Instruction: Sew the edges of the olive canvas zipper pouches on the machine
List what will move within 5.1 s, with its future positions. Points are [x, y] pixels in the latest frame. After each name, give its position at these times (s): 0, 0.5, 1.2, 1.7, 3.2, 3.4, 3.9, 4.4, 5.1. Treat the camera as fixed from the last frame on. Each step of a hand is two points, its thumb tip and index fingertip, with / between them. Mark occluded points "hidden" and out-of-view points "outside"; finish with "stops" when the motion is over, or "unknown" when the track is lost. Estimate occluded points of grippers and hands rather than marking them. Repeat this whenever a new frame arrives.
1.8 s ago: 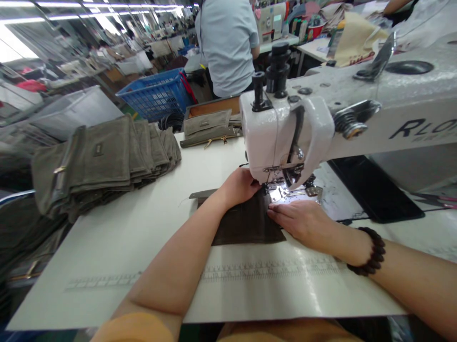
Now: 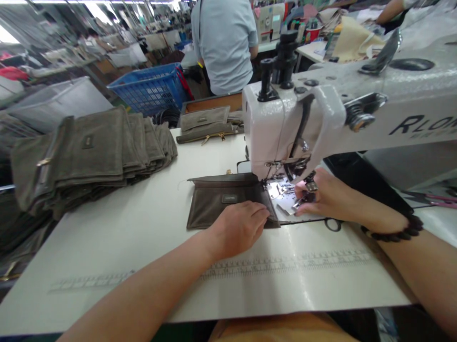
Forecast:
olive canvas zipper pouch: [231, 201] [232, 203] [232, 203] [232, 203] [230, 188] [230, 183] [229, 173] [228, 172] [258, 250]
left hand: [267, 219]/[269, 216] [262, 217]/[270, 213] [274, 226]/[276, 223] [273, 230]/[275, 224] [266, 215]/[270, 209] [264, 209]/[268, 203] [260, 196]/[264, 193] [258, 192]/[262, 190] [252, 219]/[258, 202]
right hand: [293, 207]/[300, 199] [285, 225]/[281, 220] [282, 231]/[287, 234] [285, 238]/[291, 237] [280, 216]/[277, 214] [279, 212]/[274, 207] [279, 210]/[275, 206] [279, 209]/[274, 205] [281, 219]/[279, 217]

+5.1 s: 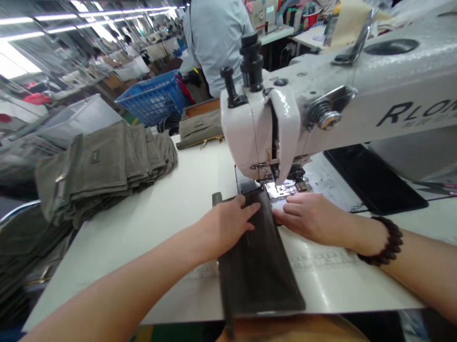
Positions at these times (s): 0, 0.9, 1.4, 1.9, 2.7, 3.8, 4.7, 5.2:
olive canvas zipper pouch: [257, 252] [258, 247] [244, 234] [235, 240] [231, 231] [250, 256] stops
left hand: [250, 221]/[257, 203] [274, 250]/[271, 219] [249, 275]/[262, 256] [229, 231]/[239, 218] [228, 184]/[241, 186] [277, 322]/[294, 301] [280, 327]/[288, 299] [279, 323]/[287, 303]
right hand: [279, 220]/[278, 218] [284, 234]/[277, 227] [310, 306]/[303, 289] [271, 220]/[270, 201] [245, 312]/[237, 299] [290, 330]/[285, 338] [293, 333]/outside [303, 340]/outside

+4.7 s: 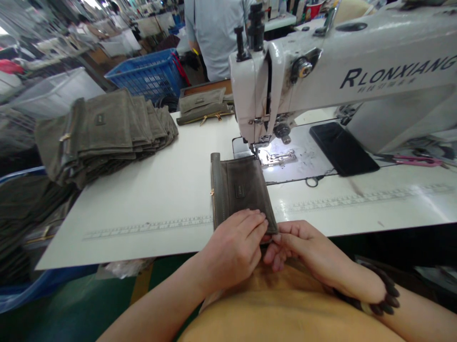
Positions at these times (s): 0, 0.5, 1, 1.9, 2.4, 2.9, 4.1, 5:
olive canvas zipper pouch: [241, 197] [241, 198] [241, 193] [238, 174] [236, 160] [233, 151] [219, 154] [228, 186]
left hand: [261, 238]/[269, 224] [261, 237]/[268, 226] [256, 233]/[266, 219] [252, 206]/[260, 200] [247, 187]/[254, 182] [245, 176]/[252, 169] [245, 171]/[248, 160] [261, 196]/[259, 183]
right hand: [270, 238]/[267, 253] [277, 245]/[282, 255] [285, 230]/[277, 229] [273, 207]/[270, 210] [265, 191]/[269, 195] [261, 178]/[258, 170] [260, 175]/[259, 171] [280, 191]/[264, 183]

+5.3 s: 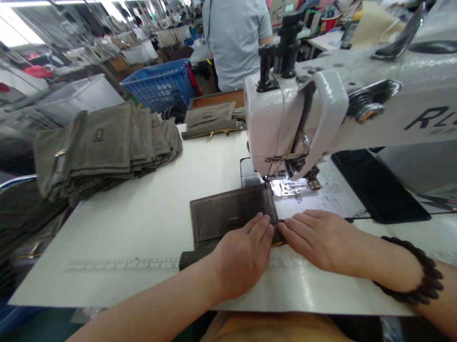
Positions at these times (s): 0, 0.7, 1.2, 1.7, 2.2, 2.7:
olive canvas zipper pouch: [234, 224] [231, 208] [230, 189] [230, 188] [230, 185] [230, 180]
left hand: [270, 243]/[273, 226] [265, 225]/[272, 212] [261, 197]/[267, 195] [262, 208]/[267, 204] [261, 203]/[270, 196] [261, 198]/[264, 190]
right hand: [291, 238]/[285, 236] [289, 219]/[287, 224] [281, 198]/[281, 191] [281, 202]/[280, 197] unknown

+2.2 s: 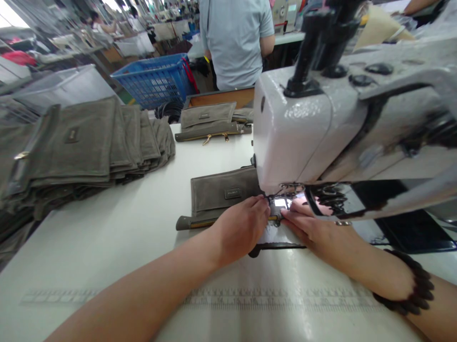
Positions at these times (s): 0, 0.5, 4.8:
olive canvas zipper pouch: [230, 199] [230, 193] [205, 125]
olive canvas zipper pouch: [68, 142] [68, 142] [41, 145]
left hand: [265, 223]/[274, 214] [265, 216]/[268, 205] [31, 157]/[20, 152]

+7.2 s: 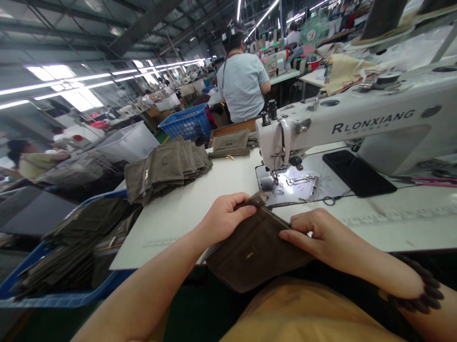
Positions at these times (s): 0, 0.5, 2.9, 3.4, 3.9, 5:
olive canvas zipper pouch: [253, 247] [244, 244] [260, 200] [258, 199] [259, 198] [251, 189]
left hand: [257, 209]/[257, 212] [256, 204]/[252, 208] [269, 176]/[272, 177] [270, 176]/[273, 175] [271, 177]/[274, 178] [279, 205]/[280, 195]
right hand: [280, 233]/[306, 248] [272, 231]/[299, 244] [286, 198]/[279, 200] [285, 194]/[278, 196] [285, 196]/[277, 196] [300, 191]/[302, 188]

